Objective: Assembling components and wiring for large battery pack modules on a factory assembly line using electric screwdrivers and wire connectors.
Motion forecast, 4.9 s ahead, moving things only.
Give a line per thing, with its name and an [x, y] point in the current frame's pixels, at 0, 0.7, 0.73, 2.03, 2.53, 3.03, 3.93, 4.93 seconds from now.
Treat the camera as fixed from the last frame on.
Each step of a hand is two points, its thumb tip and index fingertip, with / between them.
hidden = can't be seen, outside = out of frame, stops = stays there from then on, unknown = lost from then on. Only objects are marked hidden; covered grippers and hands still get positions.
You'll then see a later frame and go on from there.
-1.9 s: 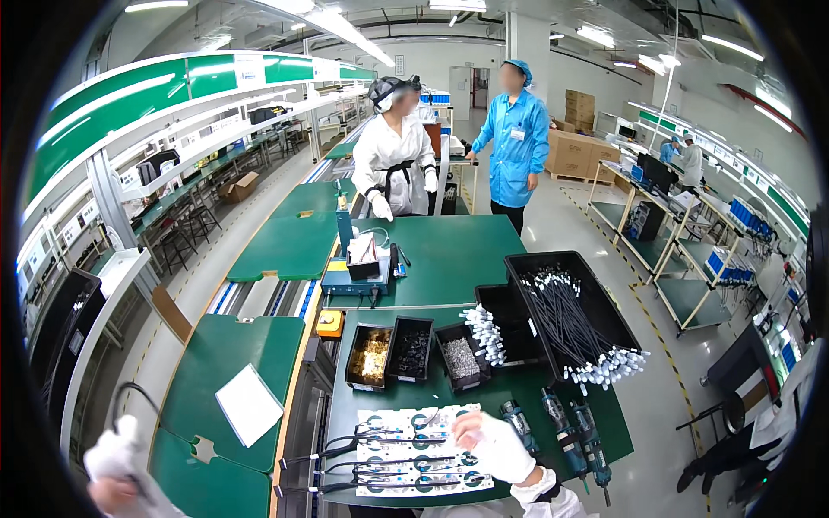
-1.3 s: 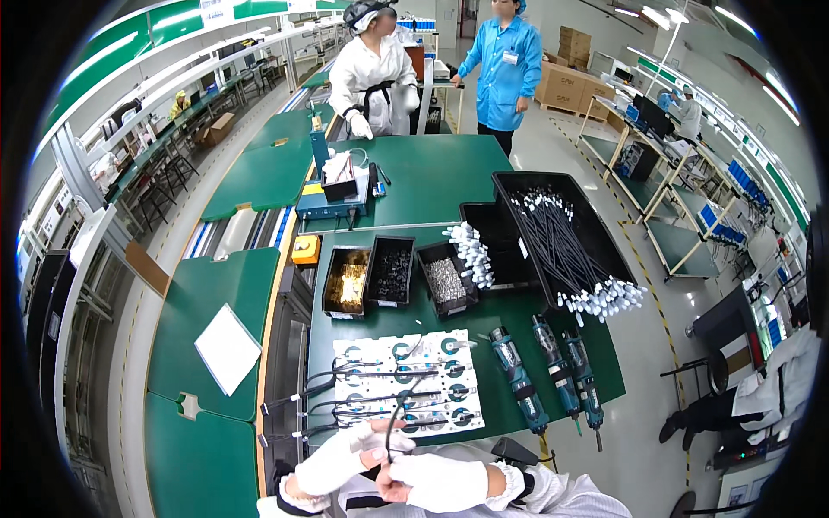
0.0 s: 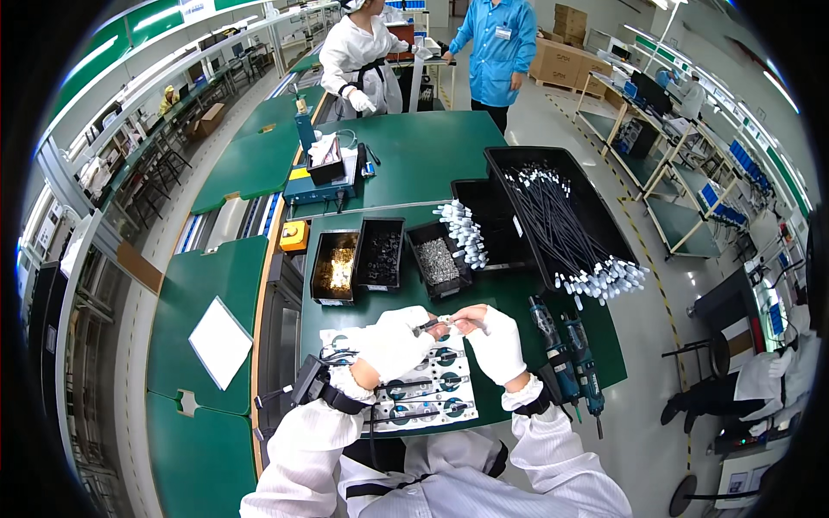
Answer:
black cable harness with white connector: [422, 328] [421, 321] [421, 319] [325, 363] [368, 346] [332, 353] [321, 358] [321, 358]
thick teal electric screwdriver: [549, 383] hidden hidden hidden hidden hidden [552, 311] [507, 257]
left hand: [441, 328]/[433, 330] [429, 321]/[430, 325] [428, 319]/[429, 320] [432, 337]/[437, 331] [357, 351]/[361, 345] [320, 344]/[326, 334] [452, 334]/[447, 330] [449, 336]/[447, 331]
right hand: [458, 323]/[456, 317] [454, 325]/[454, 308] [454, 324]/[454, 308] [467, 329]/[457, 323] [460, 333]/[455, 330] [462, 329]/[465, 326] [529, 368]/[527, 351] [477, 300]/[465, 293]

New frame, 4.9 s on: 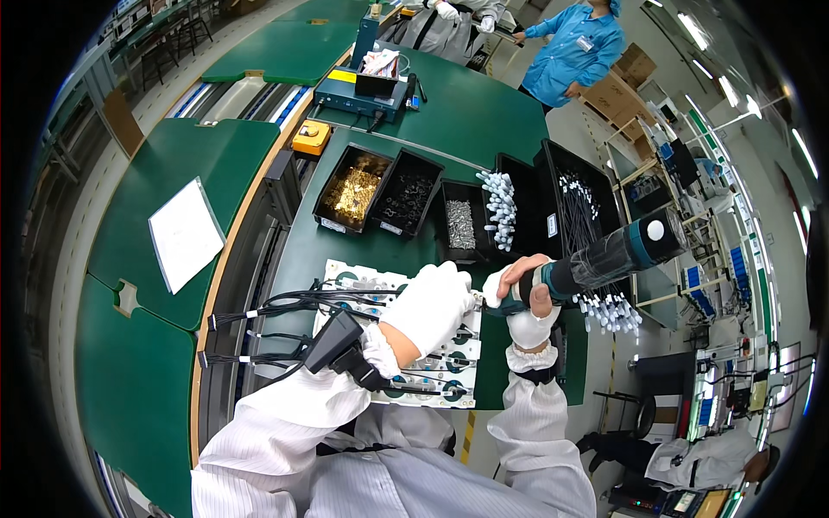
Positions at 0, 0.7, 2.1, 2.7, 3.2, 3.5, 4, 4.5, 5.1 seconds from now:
battery pack with blue cells and white holders: [402, 337] [402, 337] [396, 334] [405, 343] [422, 323] [420, 296] [417, 298] [407, 352] [397, 352]
thick teal electric screwdriver: [589, 267] [598, 316] [507, 345] stops
teal electric screwdriver with long black bit: [573, 352] [573, 352] [573, 352] [573, 352] [573, 352] [571, 354] [567, 357] [564, 361] [606, 411]
left hand: [462, 311]/[462, 305] [466, 337]/[469, 330] [316, 267]/[314, 266] [336, 275]/[342, 278] [337, 265]/[349, 278] [361, 288]/[353, 292] [372, 310]/[367, 310] [282, 331]/[288, 349] [240, 333]/[247, 303]
right hand: [544, 295]/[515, 279] [552, 353]/[513, 317] [427, 388]/[454, 362] [446, 393]/[453, 374] [479, 311]/[490, 328] [498, 312]/[495, 304] [490, 321]/[495, 312] [533, 343]/[539, 351] [612, 414]/[598, 399]

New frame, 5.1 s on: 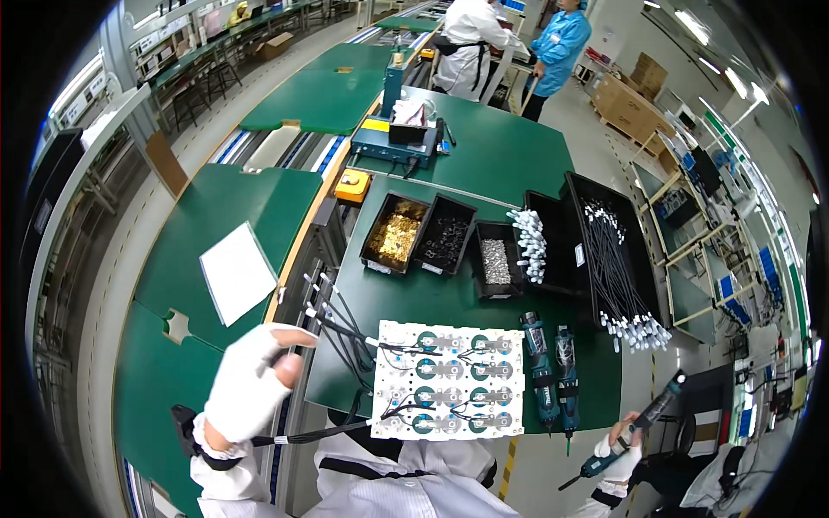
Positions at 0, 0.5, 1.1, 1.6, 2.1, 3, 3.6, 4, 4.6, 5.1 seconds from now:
teal electric screwdriver with long black bit: [637, 425] [527, 297] [422, 275] [486, 358] [467, 381] [479, 440] [476, 477] [662, 451] [598, 385] [591, 387]
left hand: [298, 361]/[302, 336] [363, 447]/[361, 408] [313, 248]/[313, 241] [351, 219]/[349, 193] [354, 212]/[361, 186] [357, 392]/[354, 376] [379, 413]/[381, 405] [397, 420]/[393, 405] [377, 403]/[371, 407] [377, 397]/[371, 394]
right hand: [642, 426]/[629, 414] [568, 316]/[517, 248] [501, 300]/[414, 250] [451, 340]/[412, 387] [441, 355]/[405, 395] [440, 407]/[401, 431] [441, 436]/[392, 455] [593, 471]/[635, 383] [601, 391]/[609, 382] [400, 445]/[403, 438]

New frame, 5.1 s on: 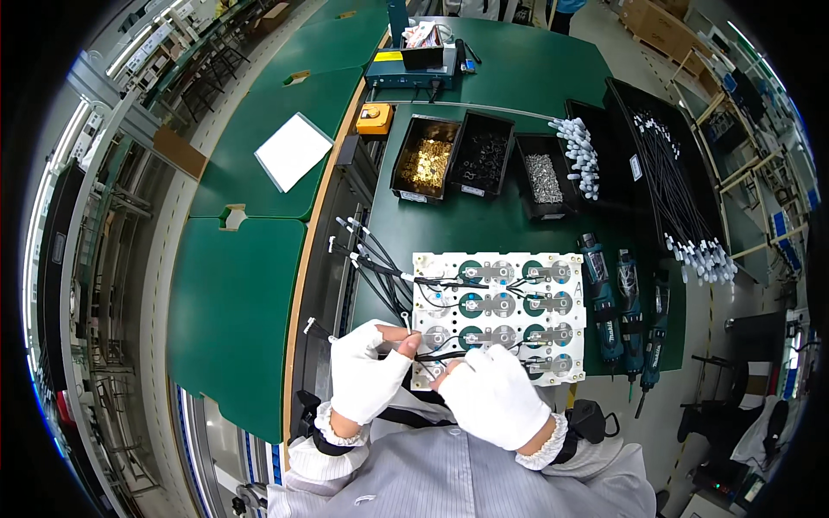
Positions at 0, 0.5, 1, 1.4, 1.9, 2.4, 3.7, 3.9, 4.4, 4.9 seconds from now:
small gold metal terminal: hidden hidden hidden hidden hidden [436, 146] [457, 369] [463, 381] [446, 412] [429, 387]
left hand: [419, 340]/[413, 338] [416, 282]/[428, 265] [424, 246]/[409, 253] [406, 152]/[397, 155] [429, 169]/[429, 171] [433, 157]/[431, 155] [451, 368]/[460, 360] [454, 380]/[457, 375] [416, 409]/[418, 407] [393, 392]/[418, 372]
right hand: [446, 395]/[449, 387] [480, 299]/[487, 282] [417, 337]/[426, 333] [437, 386]/[438, 374] [421, 396]/[411, 378] [416, 388]/[415, 376] [473, 379]/[472, 367] [471, 385]/[471, 374] [449, 418]/[448, 410] [429, 398]/[431, 382]

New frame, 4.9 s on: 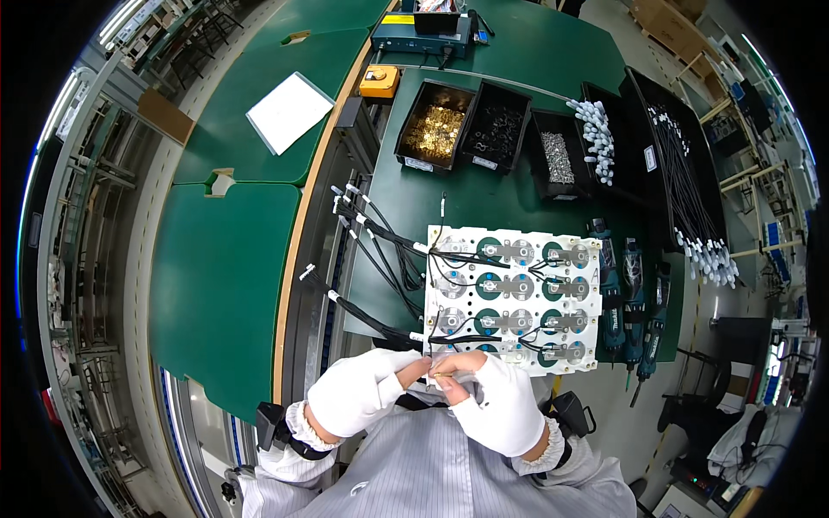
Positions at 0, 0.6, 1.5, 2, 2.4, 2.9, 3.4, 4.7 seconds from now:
left hand: [397, 379]/[427, 358] [420, 376]/[437, 359] [386, 340]/[388, 334] [393, 318]/[392, 315] [411, 318]/[410, 313] [411, 326]/[413, 324] [417, 322]/[419, 315] [412, 325]/[418, 327]
right hand: [440, 387]/[443, 369] [441, 384]/[447, 369] [444, 374]/[434, 362] [437, 364]/[435, 354] [434, 350]/[455, 350] [435, 329]/[442, 313] [439, 324]/[441, 307] [427, 342]/[411, 321]

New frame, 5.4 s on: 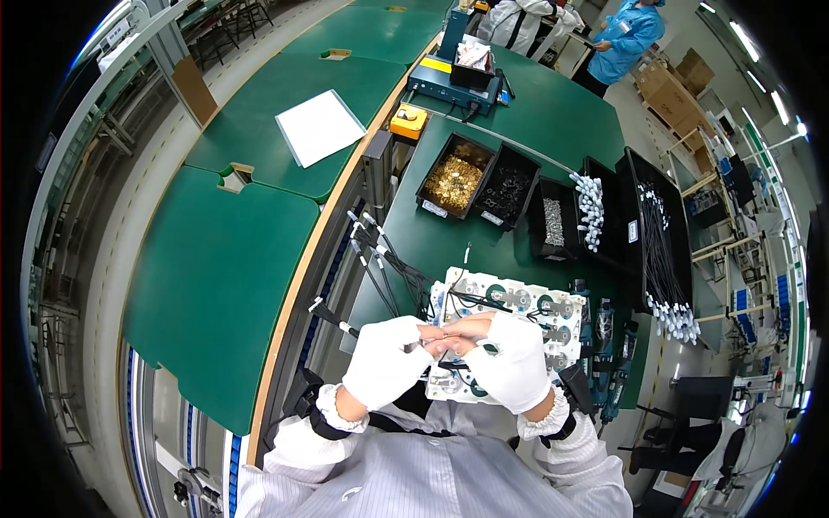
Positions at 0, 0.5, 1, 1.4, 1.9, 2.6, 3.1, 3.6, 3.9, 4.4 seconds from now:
left hand: [442, 346]/[443, 333] [454, 356]/[448, 345] [435, 349]/[431, 338] [422, 357]/[427, 350] [413, 351]/[414, 347] [409, 347]/[410, 343] [404, 339]/[406, 333] [405, 338]/[405, 332] [406, 334]/[407, 328] [415, 331]/[417, 324]
right hand: [457, 344]/[452, 329] [462, 351]/[462, 340] [461, 344]/[454, 336] [457, 365]/[447, 352] [454, 369]/[442, 355] [446, 358]/[442, 343] [447, 355]/[448, 342] [430, 350]/[453, 346] [433, 351]/[447, 348] [450, 357]/[455, 352]

